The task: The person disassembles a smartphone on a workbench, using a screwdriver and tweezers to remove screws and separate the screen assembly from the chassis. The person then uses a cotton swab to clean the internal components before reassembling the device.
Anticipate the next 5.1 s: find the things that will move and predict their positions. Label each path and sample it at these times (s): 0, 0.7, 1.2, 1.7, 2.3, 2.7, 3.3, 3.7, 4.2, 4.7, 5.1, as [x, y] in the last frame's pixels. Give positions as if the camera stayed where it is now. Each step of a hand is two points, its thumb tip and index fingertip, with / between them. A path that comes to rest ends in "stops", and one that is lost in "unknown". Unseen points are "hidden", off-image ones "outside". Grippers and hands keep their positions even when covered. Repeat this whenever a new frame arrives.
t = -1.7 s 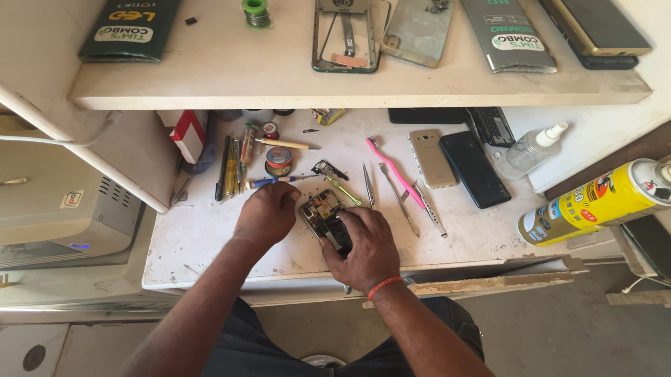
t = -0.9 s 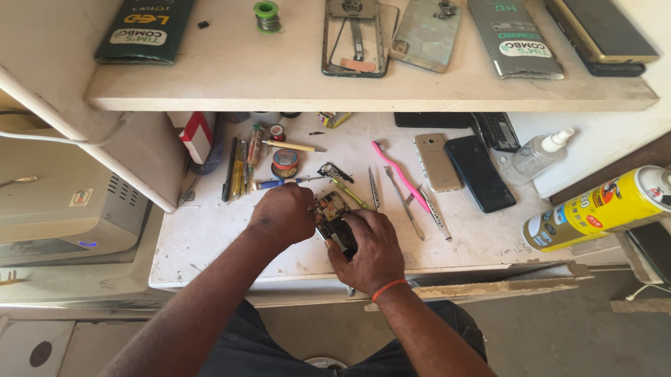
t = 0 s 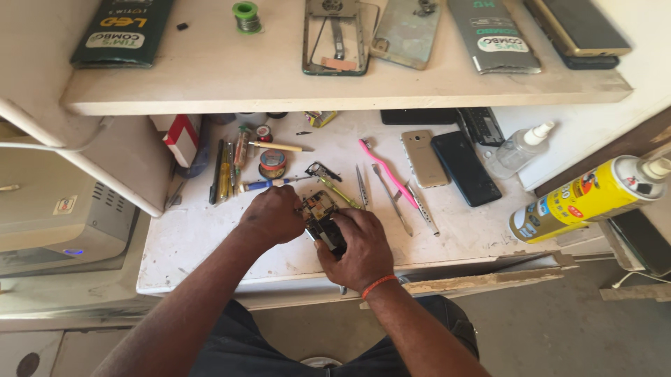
opened smartphone chassis: [326, 223] [322, 224] [324, 222] [323, 222] [321, 222] [324, 223] [325, 224] [324, 223] [331, 228] [339, 233] [340, 232]
left hand: [301, 215]/[295, 205] [302, 219]/[291, 208] [305, 214]/[293, 204] [308, 216]/[293, 207] [308, 219]/[290, 211] [308, 217]/[292, 209] [307, 205]/[292, 199] [305, 214]/[291, 205] [307, 213]/[298, 209] [336, 227]/[309, 193] [339, 241]/[330, 204]
right hand: [321, 243]/[333, 216] [318, 244]/[331, 218] [319, 243]/[332, 217] [320, 242]/[333, 218] [318, 242]/[332, 218] [320, 243]/[333, 219] [320, 243]/[333, 218] [321, 241]/[333, 217] [351, 218]/[352, 205] [377, 204]/[383, 203] [385, 194]/[388, 193]

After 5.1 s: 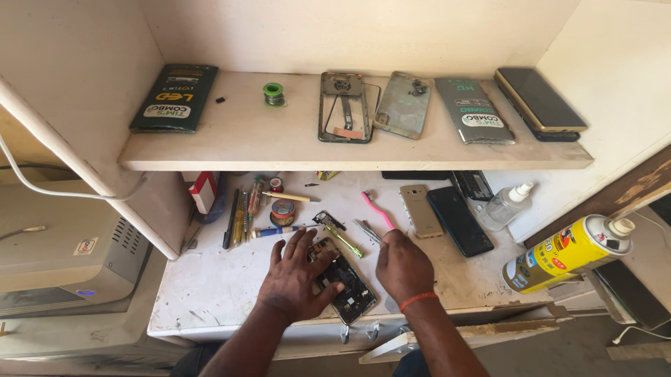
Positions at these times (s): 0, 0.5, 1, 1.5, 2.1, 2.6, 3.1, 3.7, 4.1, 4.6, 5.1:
steel tweezers: [369, 232] [369, 247] [366, 244] [364, 244] [365, 231] [365, 228] [361, 225] [357, 235] [360, 226] [390, 237] [392, 244]
left hand: [341, 288]/[332, 251] [339, 288]/[331, 264] [341, 288]/[332, 267] [342, 288]/[332, 267] [340, 287]/[332, 266] [338, 289]/[330, 268] [339, 289]/[331, 266] [339, 288]/[331, 266] [340, 286]/[321, 254] [300, 266]/[299, 249] [297, 265]/[300, 252]
right hand: [384, 243]/[387, 242] [370, 253]/[372, 244] [370, 240]/[371, 238] [365, 241]/[366, 240] [367, 226]/[374, 209] [370, 219]/[381, 200] [365, 214]/[372, 194] [368, 216]/[377, 197] [364, 215]/[373, 188] [392, 240]/[402, 237] [393, 257]/[398, 248]

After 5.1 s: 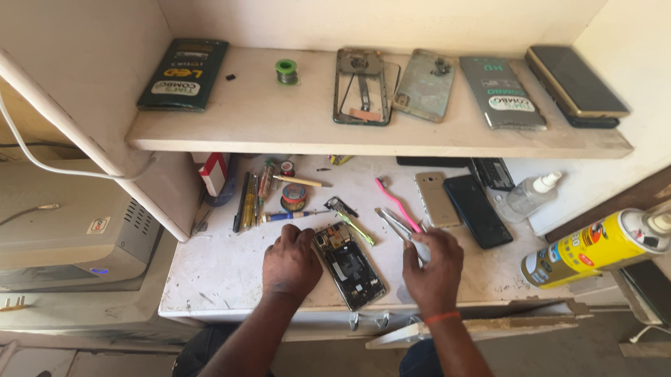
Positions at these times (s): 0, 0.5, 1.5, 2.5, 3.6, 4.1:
opened smartphone chassis: [349, 266] [347, 265] [362, 255] [353, 260] [356, 256] [350, 257]
left hand: [307, 251]/[310, 237] [303, 248]/[312, 230] [305, 249]/[315, 225] [316, 240]/[316, 234] [314, 239]/[313, 228] [273, 231]/[248, 203]
right hand: [405, 246]/[411, 237] [352, 303]/[355, 264] [395, 255]/[380, 247] [361, 270]/[369, 239] [366, 262]/[369, 242] [362, 265]/[365, 244]

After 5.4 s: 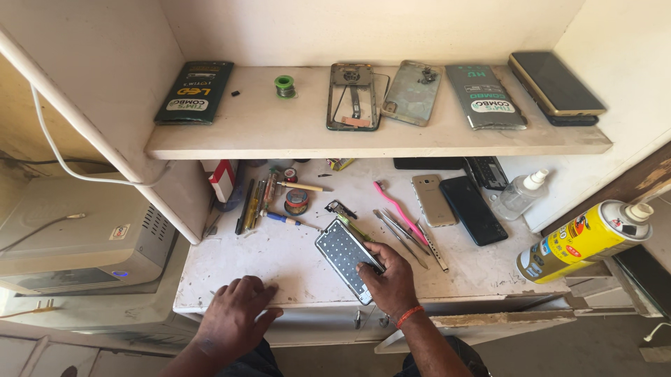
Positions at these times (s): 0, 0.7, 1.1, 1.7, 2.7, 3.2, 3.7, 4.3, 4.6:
opened smartphone chassis: [349, 260] [364, 244] [369, 244] [370, 245] [365, 248] [362, 251] [364, 244] [359, 248] [357, 250]
small SIM card tray: hidden [321, 234] [334, 238] [335, 238] [324, 234] stops
left hand: [277, 315]/[275, 290] [320, 241]/[322, 242] [335, 243]/[338, 241] [337, 238]/[339, 240] [332, 239]/[327, 225] [328, 242]/[323, 221] [328, 240]/[319, 223] [323, 238]/[323, 239] [323, 237]/[326, 242]
right hand: [360, 266]/[364, 246] [379, 250]/[378, 232] [385, 248]/[382, 229] [386, 249]/[382, 230] [380, 253]/[381, 231] [376, 258]/[378, 234] [377, 251]/[379, 229] [372, 254]/[375, 232] [371, 255]/[372, 233]

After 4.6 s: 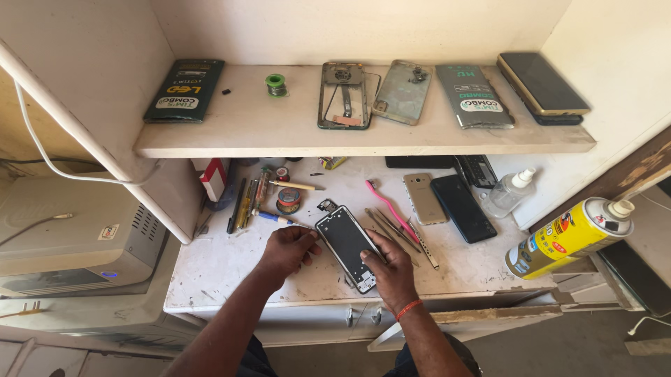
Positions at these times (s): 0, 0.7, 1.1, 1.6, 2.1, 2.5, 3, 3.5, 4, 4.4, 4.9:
opened smartphone chassis: [349, 248] [352, 248] [349, 251] [348, 251] [346, 252] [346, 252] [359, 240] [353, 243] [348, 236] [332, 236] [338, 252]
small SIM card tray: [315, 234] [317, 236] [318, 243] hidden hidden hidden [318, 239] [318, 254] [318, 254] [318, 254] hidden
left hand: [315, 235]/[318, 241] [316, 238]/[317, 247] [318, 243]/[320, 248] [318, 241]/[318, 249] [316, 242]/[314, 252] [315, 241]/[314, 251] [312, 241]/[311, 251] [309, 232]/[308, 243] [304, 226]/[315, 235] [282, 227]/[309, 236] [306, 236]/[312, 239]
right hand: [364, 254]/[364, 231] [366, 252]/[367, 231] [363, 255]/[364, 233] [362, 256]/[363, 235] [361, 255]/[362, 234] [361, 254]/[362, 234] [372, 246]/[379, 226] [365, 249]/[370, 230] [355, 251]/[363, 236] [352, 259]/[346, 245] [341, 282]/[348, 262]

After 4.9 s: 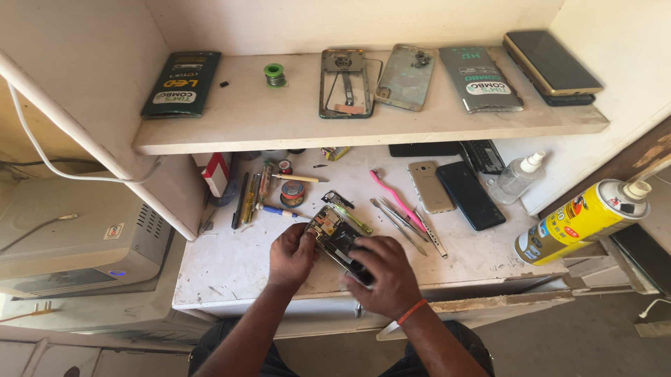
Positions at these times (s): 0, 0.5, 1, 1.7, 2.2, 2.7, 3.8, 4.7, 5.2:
opened smartphone chassis: [344, 244] [351, 248] [360, 253] [363, 253] [365, 253] stops
steel tweezers: [403, 219] [398, 213] [398, 213] [397, 208] [403, 211] [389, 218] [383, 215] [371, 205] [374, 211]
pink toothbrush: [397, 198] [397, 198] [397, 193] [402, 188] [389, 179] stops
left hand: [312, 229]/[318, 232] [314, 235]/[314, 230] [325, 240]/[321, 227] [348, 245]/[325, 222] [357, 250]/[327, 219] stops
right hand: [348, 274]/[355, 253] [400, 236]/[403, 225] [410, 228]/[411, 218] [410, 223]/[412, 219] [408, 219]/[410, 212] [397, 229]/[398, 216] [387, 211]/[386, 210] [376, 188]/[392, 161] [387, 191]/[400, 184]

